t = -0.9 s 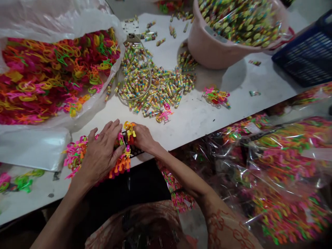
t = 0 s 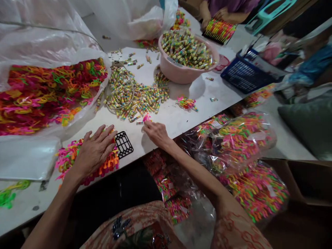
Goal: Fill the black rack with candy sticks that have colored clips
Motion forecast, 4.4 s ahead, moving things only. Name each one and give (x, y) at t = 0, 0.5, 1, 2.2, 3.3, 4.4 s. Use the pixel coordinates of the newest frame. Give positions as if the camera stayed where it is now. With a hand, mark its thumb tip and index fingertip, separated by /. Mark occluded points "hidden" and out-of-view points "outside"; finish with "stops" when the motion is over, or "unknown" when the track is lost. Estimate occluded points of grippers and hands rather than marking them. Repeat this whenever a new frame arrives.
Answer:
candy sticks with pink clips: (146, 119) (144, 129) (132, 141) hidden hidden hidden
candy sticks with pink and yellow clips: (185, 104) (185, 104) (185, 104) (178, 106) (118, 131) hidden
candy sticks with orange and green clips: hidden hidden hidden hidden (163, 112) (142, 132)
left hand: (112, 143)/(118, 133) (112, 143)/(117, 133) (112, 143)/(119, 132) (109, 151)/(120, 137) (115, 146)/(116, 128) (114, 146)/(116, 128)
right hand: (148, 127)/(144, 128) (149, 135)/(147, 134) (123, 149)/(126, 148) (181, 111)/(181, 112) (114, 134)/(115, 135) (136, 141)/(140, 138)

